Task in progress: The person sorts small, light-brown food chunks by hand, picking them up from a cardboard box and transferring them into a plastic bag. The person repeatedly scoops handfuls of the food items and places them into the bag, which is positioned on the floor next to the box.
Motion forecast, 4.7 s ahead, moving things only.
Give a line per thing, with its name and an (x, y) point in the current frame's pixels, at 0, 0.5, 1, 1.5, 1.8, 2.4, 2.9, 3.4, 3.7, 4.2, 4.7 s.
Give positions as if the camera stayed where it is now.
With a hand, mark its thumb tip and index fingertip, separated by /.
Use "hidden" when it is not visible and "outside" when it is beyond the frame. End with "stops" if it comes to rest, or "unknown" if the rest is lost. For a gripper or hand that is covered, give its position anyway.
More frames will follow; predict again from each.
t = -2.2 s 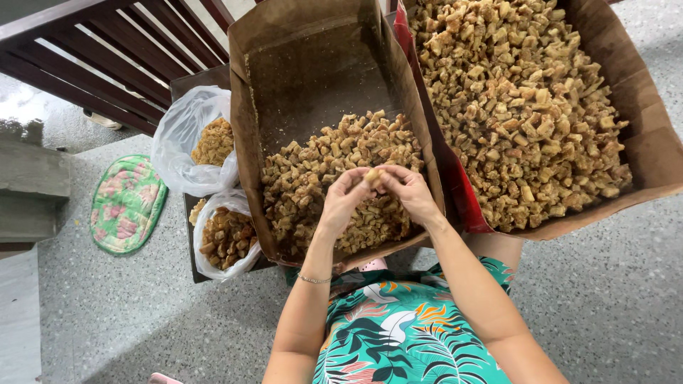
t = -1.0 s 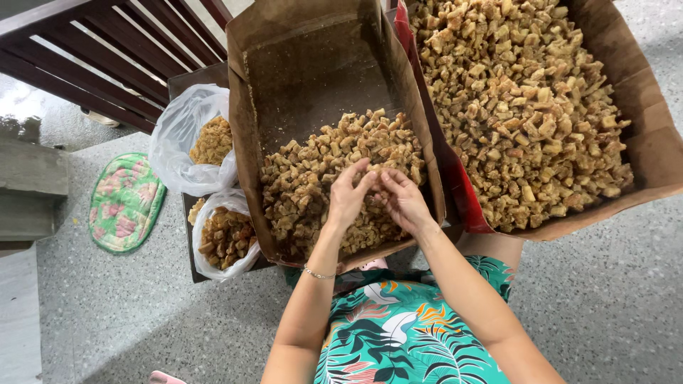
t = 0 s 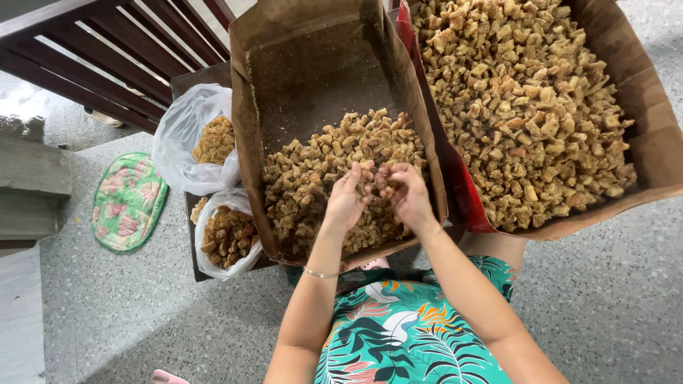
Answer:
handful of light-brown food chunks: (382, 182) (375, 182) (380, 184) (382, 184) (383, 182) (392, 181) (379, 184) (372, 183) (385, 180) (402, 182) (379, 191)
left hand: (356, 165)/(374, 166) (363, 169)/(369, 172) (378, 177)/(380, 172) (376, 172)/(381, 176) (368, 171)/(383, 176) (357, 164)/(367, 154) (377, 174)/(376, 151) (349, 162)/(359, 155) (365, 168)/(368, 152) (349, 189)/(352, 183) (350, 177)/(355, 178)
right hand: (393, 171)/(388, 171) (377, 176)/(371, 171) (384, 173)/(378, 175) (384, 174)/(382, 173) (395, 168)/(387, 168) (409, 159)/(394, 164) (389, 160)/(368, 163) (379, 172)/(371, 166) (398, 157)/(380, 162) (417, 162)/(410, 171) (386, 167)/(367, 170)

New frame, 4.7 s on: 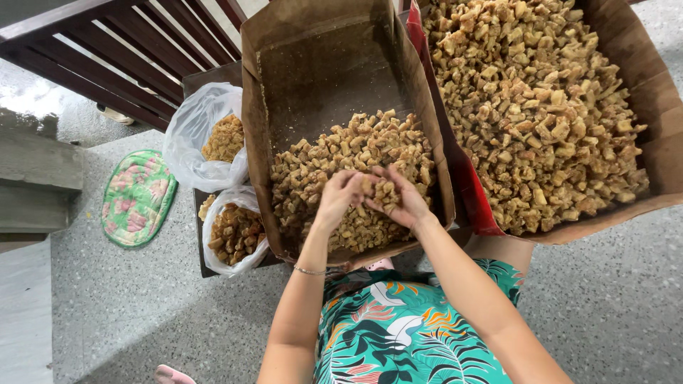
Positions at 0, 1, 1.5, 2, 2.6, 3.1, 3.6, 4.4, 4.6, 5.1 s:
handful of light-brown food chunks: (385, 192) (381, 188) (387, 189) (419, 183) (416, 187) (411, 188) (380, 184) (386, 184) (388, 181) (395, 180)
left hand: (357, 177)/(362, 178) (364, 177)/(371, 169) (358, 173)/(373, 176) (355, 187)/(357, 174) (345, 179)/(347, 172) (354, 187)/(355, 171) (366, 190)/(375, 163) (363, 170)/(364, 142) (366, 175)/(360, 145) (355, 218)/(357, 219)
right hand: (393, 168)/(374, 171) (386, 176)/(381, 177) (401, 165)/(377, 172) (427, 160)/(421, 167) (425, 165)/(413, 163) (422, 167)/(410, 166) (396, 159)/(371, 159) (405, 162)/(381, 160) (406, 160)/(381, 156) (415, 159)/(391, 154)

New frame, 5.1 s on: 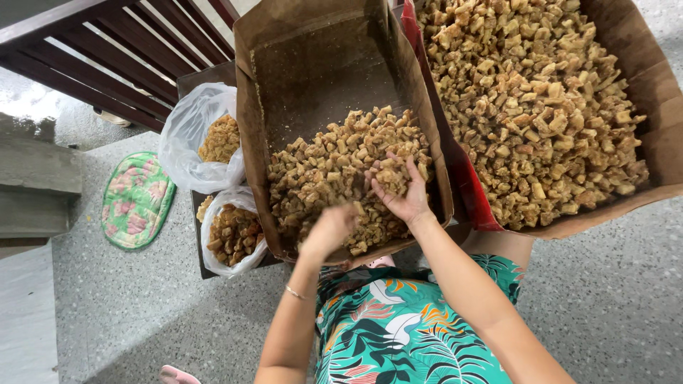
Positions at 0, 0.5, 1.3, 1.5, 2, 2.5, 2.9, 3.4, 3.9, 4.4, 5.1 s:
handful of light-brown food chunks: (393, 177) (483, 126) hidden hidden hidden hidden hidden hidden hidden hidden hidden
handful of light-brown food chunks: hidden hidden (369, 181) (372, 181) (389, 185) (413, 189) (415, 189) (402, 181) (374, 181) (377, 181) (421, 190)
left hand: (353, 217)/(355, 218) (361, 246)/(359, 238) (361, 176)/(360, 167) (366, 180)/(367, 172) (380, 184)/(380, 175) (379, 242)/(357, 224) (365, 228)/(366, 221) (346, 158)/(358, 170) (352, 154)/(370, 160) (370, 168)/(380, 162) (374, 173)/(376, 161)
right hand: (412, 156)/(388, 151) (515, 103)/(495, 107) (379, 179)/(369, 175) (381, 180)/(371, 178) (398, 167)/(388, 170) (421, 170)/(414, 175) (422, 173)/(416, 175) (408, 161)/(397, 161) (386, 160)/(371, 161) (390, 155)/(365, 155) (433, 167)/(426, 178)

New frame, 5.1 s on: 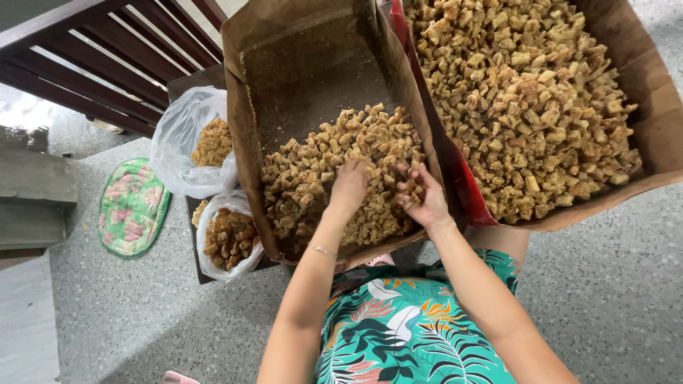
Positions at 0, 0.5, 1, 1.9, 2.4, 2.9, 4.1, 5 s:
handful of light-brown food chunks: (414, 189) (402, 196) (375, 182) (387, 188) (379, 187) (376, 181) (399, 193) (377, 187)
left hand: (367, 174)/(368, 161) (346, 170)/(358, 174) (362, 173)/(366, 171) (371, 185)/(373, 168) (369, 178)/(368, 172) (364, 178)/(366, 175) (330, 169)/(336, 169) (366, 192)/(370, 168)
right hand: (425, 165)/(419, 177) (404, 172)/(397, 180) (375, 177)/(368, 170) (391, 173)/(381, 167) (383, 180)/(374, 170) (372, 184)/(368, 173) (414, 167)/(391, 164) (385, 181)/(375, 172)

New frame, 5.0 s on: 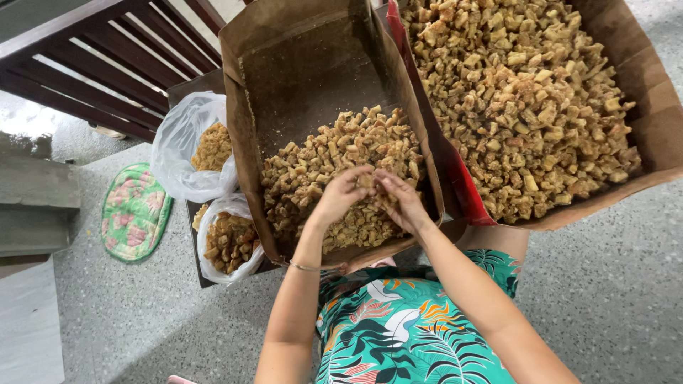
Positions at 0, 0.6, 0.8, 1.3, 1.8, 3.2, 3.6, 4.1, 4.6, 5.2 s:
handful of light-brown food chunks: (377, 188) (382, 186) (382, 190) (382, 196) (385, 197) (387, 200) (387, 201) (388, 199) (392, 192) (427, 175)
left hand: (365, 193)/(370, 169) (373, 186)/(374, 173) (364, 176)/(374, 171) (372, 179)/(369, 181) (380, 191)/(382, 174) (380, 182)/(378, 180) (378, 180)/(377, 186) (373, 175)/(375, 180) (373, 176)/(380, 172) (340, 174)/(343, 166)
right hand: (385, 181)/(375, 172) (388, 183)/(380, 175) (390, 183)/(379, 176) (389, 180)/(376, 182) (390, 180)/(378, 183) (389, 180)/(380, 183) (389, 182)/(381, 184) (388, 183)/(381, 182) (406, 173)/(386, 169) (436, 157)/(421, 153)

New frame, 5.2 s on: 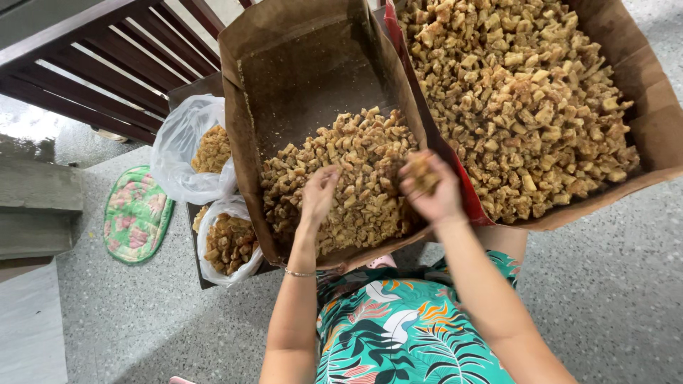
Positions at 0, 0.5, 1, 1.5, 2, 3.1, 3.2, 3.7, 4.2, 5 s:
handful of light-brown food chunks: hidden hidden hidden (409, 184) (376, 181) (381, 183) (382, 184) (384, 182) (385, 184) (386, 179)
left hand: (336, 175)/(339, 167) (404, 170)/(417, 164) (374, 171)/(374, 162) (365, 180)/(373, 162) (369, 180)/(374, 172) (370, 175)/(379, 174) (368, 175)/(377, 173) (384, 189)/(383, 164) (370, 179)/(368, 168) (379, 182)/(379, 162)
right hand: (430, 156)/(415, 153) (505, 135)/(531, 117) (414, 156)/(407, 151) (410, 173)/(410, 171) (389, 178)/(379, 171) (391, 179)/(384, 182) (398, 177)/(390, 181) (395, 177)/(387, 177) (404, 174)/(395, 173) (391, 181)/(386, 177)

